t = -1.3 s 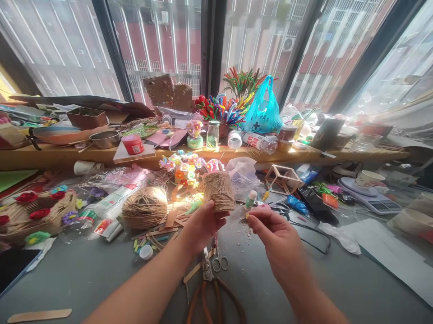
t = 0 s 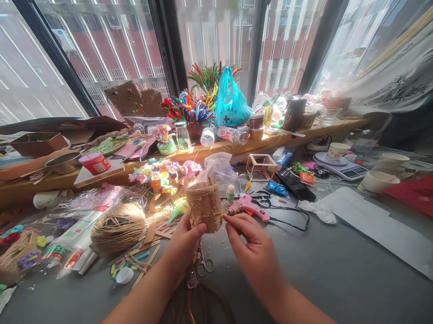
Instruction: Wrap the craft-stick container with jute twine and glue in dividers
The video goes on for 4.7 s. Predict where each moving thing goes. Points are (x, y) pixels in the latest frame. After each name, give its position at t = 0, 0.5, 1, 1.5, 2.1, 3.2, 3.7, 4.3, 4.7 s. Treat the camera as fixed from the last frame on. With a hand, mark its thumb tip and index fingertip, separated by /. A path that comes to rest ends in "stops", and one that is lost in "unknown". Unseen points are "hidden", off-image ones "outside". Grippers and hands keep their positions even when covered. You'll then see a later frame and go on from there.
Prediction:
jute-wrapped craft-stick container: (204, 207) (207, 211) (205, 208) (211, 218) (211, 226) (223, 244) (235, 248) (242, 251) (242, 251)
small yellow bead: (223, 215) (225, 218) (227, 220) (230, 218) (235, 215) hidden hidden (249, 219) hidden
left hand: (209, 223)/(210, 205) (213, 229)/(208, 209) (218, 235)/(203, 203) (203, 215)/(204, 203) (208, 231)/(212, 208) (220, 250)/(225, 220) (230, 274)/(231, 225) (192, 211)/(191, 211) (211, 213)/(213, 215)
right hand: (226, 226)/(220, 217) (225, 220)/(222, 221) (231, 218)/(225, 216) (231, 215)/(228, 218) (238, 212)/(235, 213) (245, 206)/(247, 204) (242, 211)/(244, 208) (253, 219)/(250, 217) (253, 226)/(249, 227)

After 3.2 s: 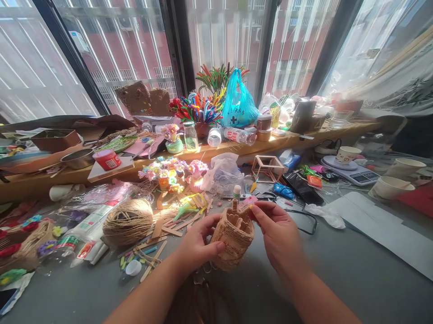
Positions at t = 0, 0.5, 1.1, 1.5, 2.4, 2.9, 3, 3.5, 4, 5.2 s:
jute-wrapped craft-stick container: (232, 240) (242, 245) (250, 249) stops
small yellow bead: hidden hidden (257, 218) hidden hidden (277, 260) stops
short wooden stick piece: hidden hidden hidden (221, 204) (214, 205) (224, 212) (227, 213) (240, 222) stops
left hand: (227, 247)/(232, 218) (237, 271)/(237, 224) (199, 208)/(198, 208) (217, 211)/(219, 214) (213, 201)/(207, 214) (226, 217)/(222, 211) (230, 219)/(223, 216) (235, 222)/(232, 220) (234, 219)/(234, 219) (234, 216)/(234, 218)
right hand: (253, 205)/(254, 204) (250, 210)/(252, 207) (261, 219)/(257, 216) (261, 225)/(256, 226) (264, 231)/(269, 237) (264, 216)/(261, 221) (262, 217)/(257, 216) (250, 223)/(247, 225) (249, 222)/(246, 225) (247, 219)/(244, 220)

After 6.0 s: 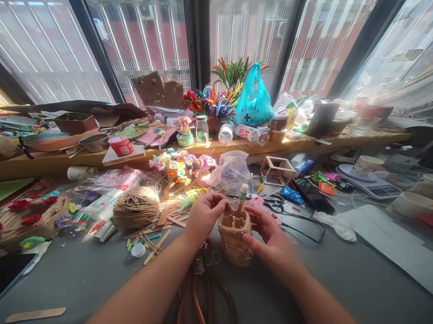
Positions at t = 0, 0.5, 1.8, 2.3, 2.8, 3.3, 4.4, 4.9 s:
jute-wrapped craft-stick container: (235, 238) (237, 236) (245, 248) stops
left hand: (229, 201)/(227, 204) (226, 200)/(228, 200) (255, 271)/(262, 265) (265, 283)/(265, 283) (207, 188)/(209, 196) (221, 199)/(220, 204) (248, 219)/(251, 220) (247, 218)/(249, 218)
right hand: (243, 234)/(244, 210) (243, 233)/(244, 210) (276, 257)/(266, 241) (266, 263)/(261, 272) (294, 212)/(291, 213) (280, 210)/(276, 211) (256, 218)/(252, 220) (257, 219)/(257, 216)

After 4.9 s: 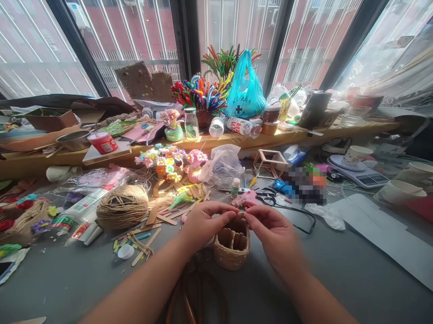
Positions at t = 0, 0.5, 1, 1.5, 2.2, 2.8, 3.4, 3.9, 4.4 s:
jute-wrapped craft-stick container: (231, 245) (231, 245) (231, 245) (231, 245) (231, 245) (230, 287) (243, 292) (245, 289) (244, 270)
left hand: (236, 215)/(238, 214) (236, 216)/(239, 215) (237, 217)/(241, 215) (237, 218)/(241, 217) (172, 171)/(177, 175) (199, 190)/(201, 190) (249, 210)/(250, 212) (252, 209)/(250, 212) (225, 199)/(220, 201)
right hand: (246, 215)/(246, 212) (248, 218)/(243, 214) (244, 219)/(243, 213) (244, 217)/(245, 211) (246, 224)/(243, 222) (247, 265)/(247, 272) (252, 274)/(258, 285) (249, 271)/(256, 275) (252, 240)/(253, 242)

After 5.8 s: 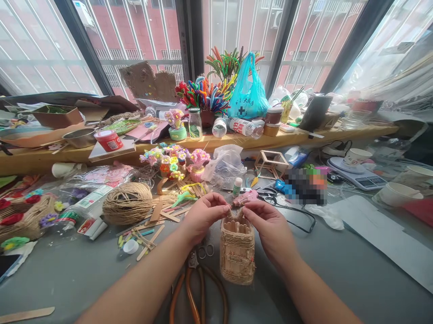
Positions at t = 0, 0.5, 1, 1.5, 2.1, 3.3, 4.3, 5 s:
jute-wrapped craft-stick container: (237, 250) (235, 251) (236, 250) (237, 250) (236, 249) (237, 253) (237, 252) (236, 232)

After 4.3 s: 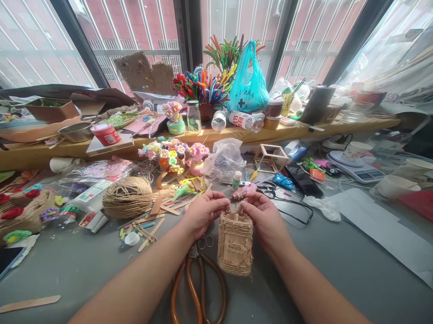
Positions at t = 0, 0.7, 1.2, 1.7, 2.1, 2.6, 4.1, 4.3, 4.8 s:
jute-wrapped craft-stick container: (235, 243) (235, 224) stops
left hand: (232, 202)/(223, 198) (231, 201)/(227, 198) (216, 192)/(214, 189) (237, 233)/(249, 228) (196, 184)/(197, 187) (175, 212)/(174, 212) (223, 195)/(221, 197) (221, 192)/(220, 194) (221, 200)/(222, 204)
right hand: (241, 201)/(246, 197) (249, 205)/(246, 201) (256, 201)/(256, 198) (249, 231)/(240, 226) (253, 219)/(248, 212) (255, 213)/(250, 208) (258, 202)/(254, 199) (256, 199)/(251, 196) (252, 205)/(249, 206)

